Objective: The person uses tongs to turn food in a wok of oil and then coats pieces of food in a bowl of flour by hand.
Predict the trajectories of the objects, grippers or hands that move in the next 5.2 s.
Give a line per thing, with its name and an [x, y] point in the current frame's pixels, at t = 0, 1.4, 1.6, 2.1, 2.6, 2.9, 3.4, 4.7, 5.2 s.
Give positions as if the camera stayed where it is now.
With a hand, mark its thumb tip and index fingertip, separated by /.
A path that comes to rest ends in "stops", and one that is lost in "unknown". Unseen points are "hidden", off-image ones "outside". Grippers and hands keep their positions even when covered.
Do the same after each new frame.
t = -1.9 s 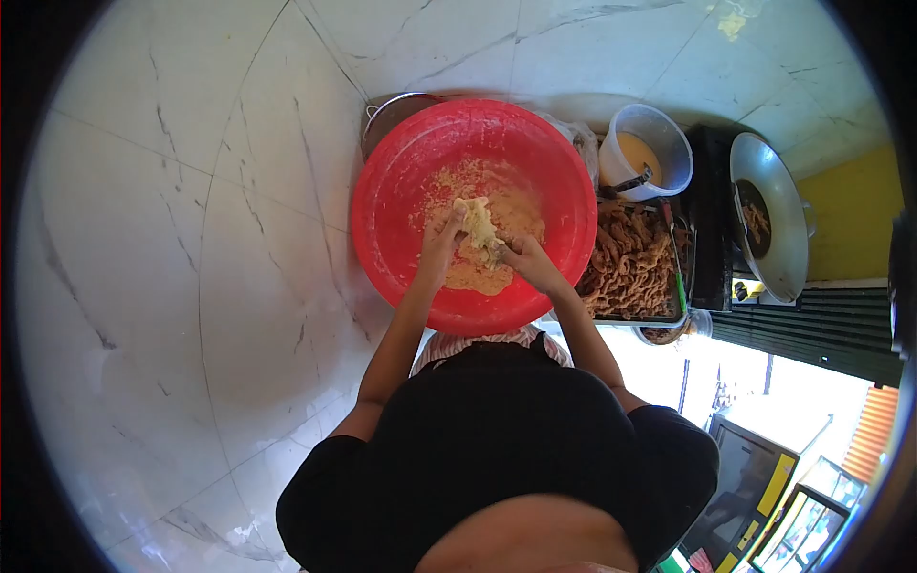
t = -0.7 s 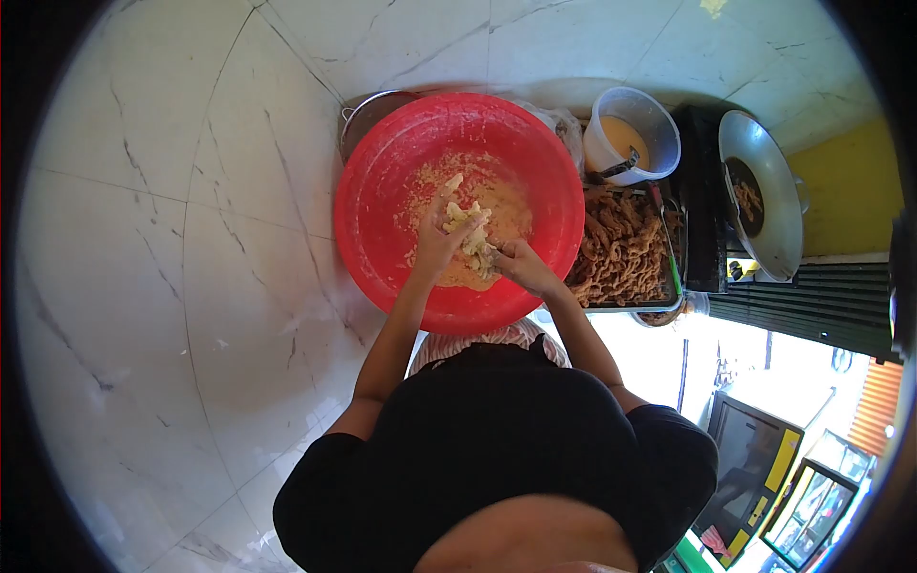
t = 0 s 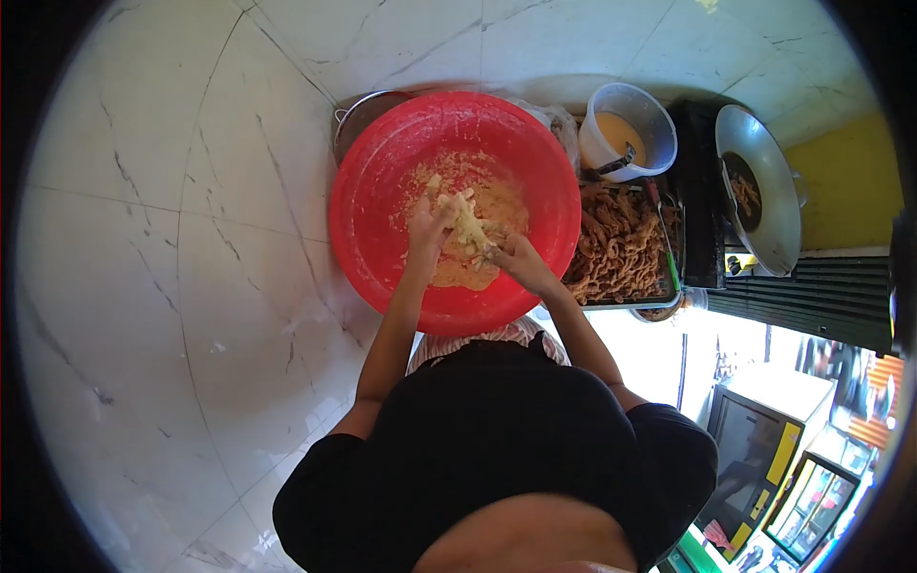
flour-coated piece of food: [467, 223] [427, 170] stops
flour-coated piece of food: hidden hidden hidden [412, 269] [424, 261] [423, 231] [410, 236] [439, 255] [450, 236]
left hand: [455, 201]/[443, 180] [364, 258]/[376, 245] [361, 259]/[375, 245] [355, 265]/[373, 251] [355, 263]/[376, 253] stops
right hand: [485, 251]/[479, 228] [487, 188]/[488, 167] [490, 203]/[492, 181] [418, 282]/[418, 266] [426, 257]/[422, 259] [423, 236]/[430, 227] [408, 233]/[405, 228] [441, 264]/[438, 262] [455, 251]/[450, 237]

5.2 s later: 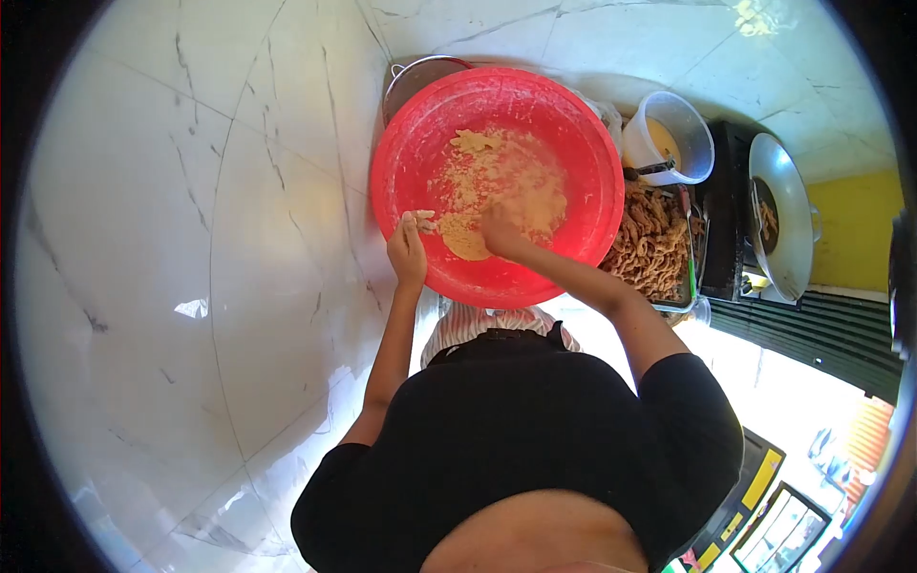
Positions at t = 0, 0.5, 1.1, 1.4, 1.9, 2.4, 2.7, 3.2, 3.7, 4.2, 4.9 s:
flour-coated piece of food: [489, 209] [458, 226] [469, 249] [474, 260] [463, 228] [452, 199] [440, 231] [474, 166] [474, 265] [469, 216] [496, 191]
left hand: [406, 215]/[427, 215] [406, 218]/[426, 218] [404, 220]/[425, 219] [404, 219]/[426, 218] [396, 219]/[419, 218] [396, 219]/[418, 218] [399, 218]/[420, 218] [399, 218]/[419, 219] [400, 219]/[419, 218] [425, 212]/[436, 205] [492, 201]/[495, 188]
right hand: [491, 225]/[488, 211] [466, 237]/[467, 224] [444, 220]/[437, 224] [481, 271]/[480, 261] [471, 229]/[466, 233] [464, 181]/[449, 181] [436, 224]/[431, 230] [470, 175]/[467, 174] [489, 277]/[487, 267] [474, 230]/[463, 217] [505, 198]/[494, 182]

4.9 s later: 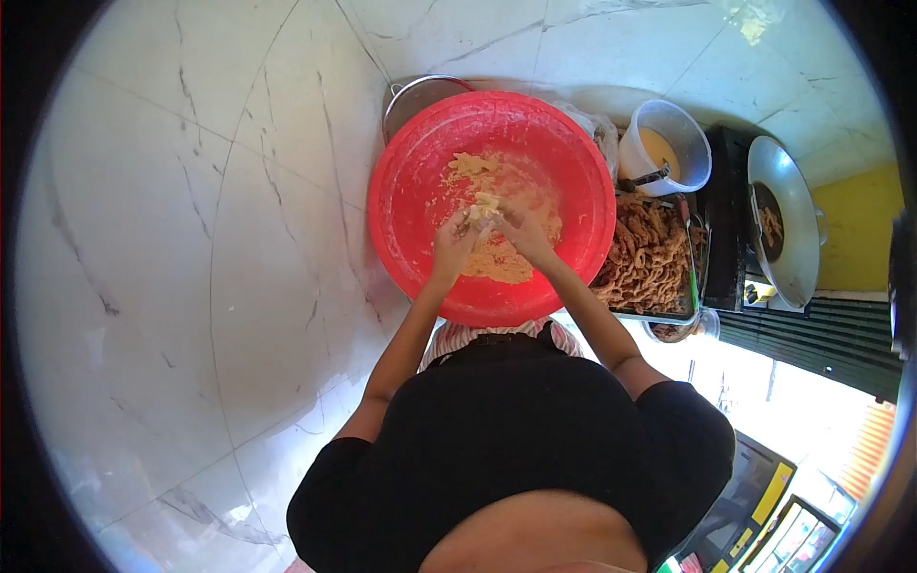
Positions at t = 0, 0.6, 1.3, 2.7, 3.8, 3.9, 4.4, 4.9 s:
flour-coated piece of food: [484, 209] [484, 211] [471, 203] [481, 210] [478, 220] [476, 219] [486, 203] [485, 180]
left hand: [480, 218]/[484, 206] [475, 213]/[484, 206] [462, 204]/[464, 190] [470, 197]/[466, 181] [465, 204]/[475, 200] [461, 203]/[470, 198] [447, 218]/[451, 210] [455, 243]/[454, 233]
right hand: [492, 215]/[483, 200] [487, 198]/[476, 198] [491, 195]/[480, 186] [491, 231]/[478, 230] [489, 241]/[477, 235] [488, 243]/[479, 238] [504, 216]/[497, 215] [507, 260]/[496, 252]

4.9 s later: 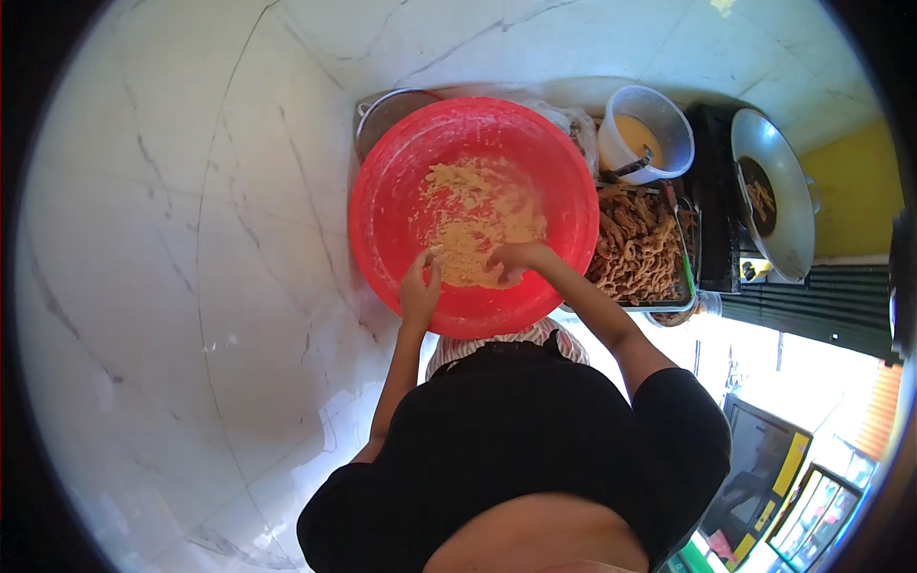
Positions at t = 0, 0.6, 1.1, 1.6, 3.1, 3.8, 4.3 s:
metal tongs with black grips: [637, 165] [649, 161] [636, 161] [652, 153] [488, 204] [506, 152] [596, 131]
flour-coated piece of food: [461, 188] [461, 188] [461, 188] [461, 188] [461, 188] [470, 120] [560, 86]
left hand: [438, 260]/[435, 249] [580, 249]/[562, 216] [590, 252]/[571, 210] [590, 242]/[563, 211] [403, 269]/[390, 249] [410, 271]/[406, 262] [424, 241]/[422, 231]
right hand: [494, 268]/[482, 261] [638, 167]/[660, 144] [624, 169]/[646, 145] [642, 163]/[660, 136] [500, 230]/[514, 195] [514, 189]/[529, 165] [602, 172]/[613, 154]

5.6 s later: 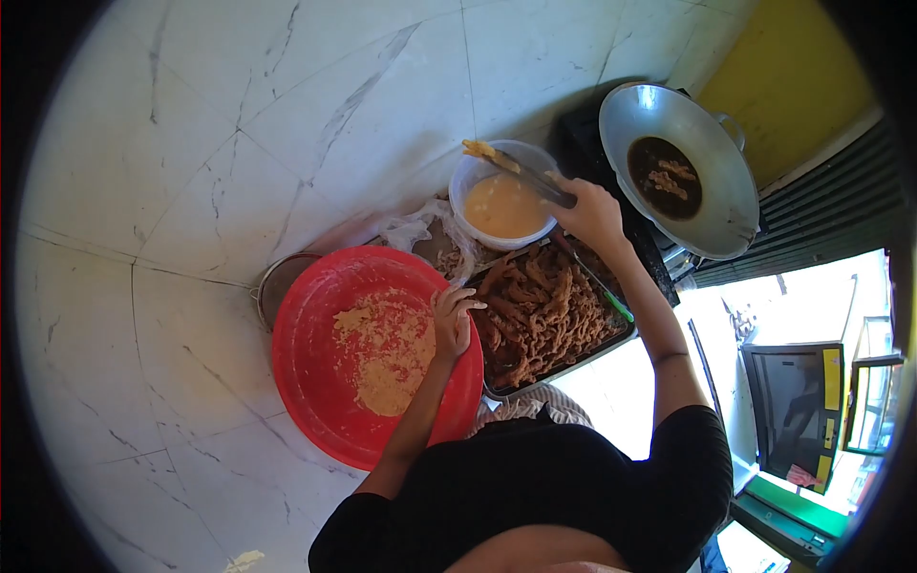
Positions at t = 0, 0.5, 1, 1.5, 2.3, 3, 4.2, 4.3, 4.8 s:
metal tongs with black grips: [526, 175] [524, 197] [531, 195] [532, 199] [508, 211] [393, 392] [341, 331] [338, 306] [404, 258]
flour-coated piece of food: [348, 321] [348, 321] [348, 321] [348, 321] [348, 321] [348, 321] [290, 333] [286, 289] [349, 225]
flour-coated piece of food: [479, 149] [481, 174] [492, 160] [492, 162] [475, 176] [374, 394] [381, 390] stops
left hand: [468, 310]/[481, 305] [466, 310]/[480, 307] [464, 308]/[480, 306] [466, 310]/[480, 306] [406, 365]/[398, 349] [321, 432]/[325, 424] [322, 431]/[330, 423] [321, 432]/[330, 423] [341, 404]/[353, 395]
right hand: [548, 211]/[554, 187] [541, 225]/[551, 208] [545, 227]/[555, 209] [544, 234]/[553, 215] [524, 243]/[536, 227] [417, 400]/[417, 385] [367, 353]/[364, 332] [362, 335]/[358, 307] [417, 299]/[421, 269]

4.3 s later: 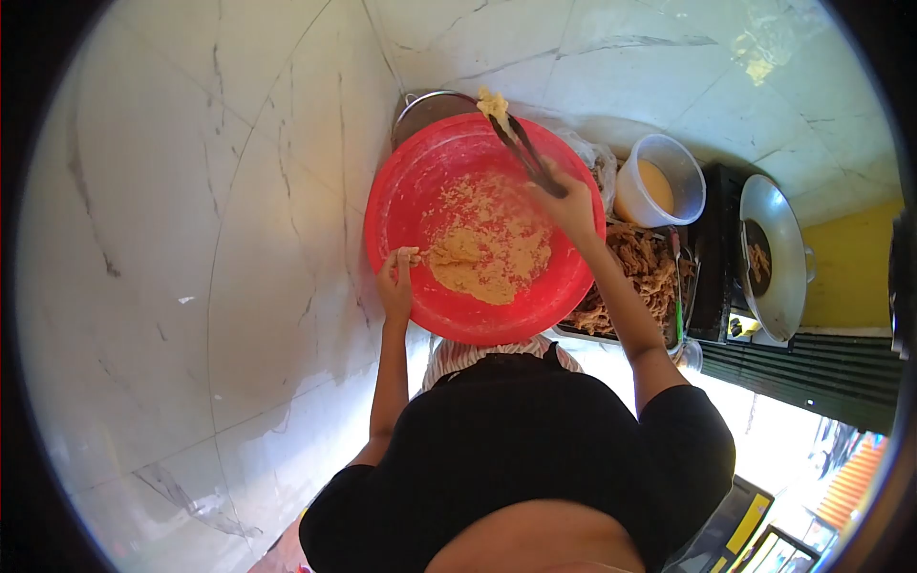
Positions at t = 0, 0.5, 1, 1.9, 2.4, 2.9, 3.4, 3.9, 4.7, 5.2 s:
metal tongs with black grips: [527, 152] [608, 159] [707, 179] [691, 187] [669, 203] [691, 198] [660, 187] [507, 254] [659, 178] [659, 206]
flour-coated piece of food: [493, 105] [594, 105] [704, 140] [686, 151] [663, 168] [695, 161] [649, 147] [467, 252] [490, 249] [490, 249]
left hand: [403, 252]/[414, 250] [449, 237]/[460, 238] [581, 228]/[579, 220] [609, 226]/[609, 214] [607, 225]/[607, 214] [609, 226]/[609, 216] [557, 238]/[559, 226] [415, 266]/[412, 254] [589, 277]/[579, 245] [592, 266]/[580, 242]
right hand: [533, 187]/[539, 166] [604, 192]/[610, 177] [706, 206]/[713, 203] [703, 218]/[710, 206] [683, 232]/[689, 220] [696, 226]/[701, 220] [671, 222]/[682, 209] [526, 272]/[528, 252] [651, 219]/[670, 180] [610, 223]/[600, 216]

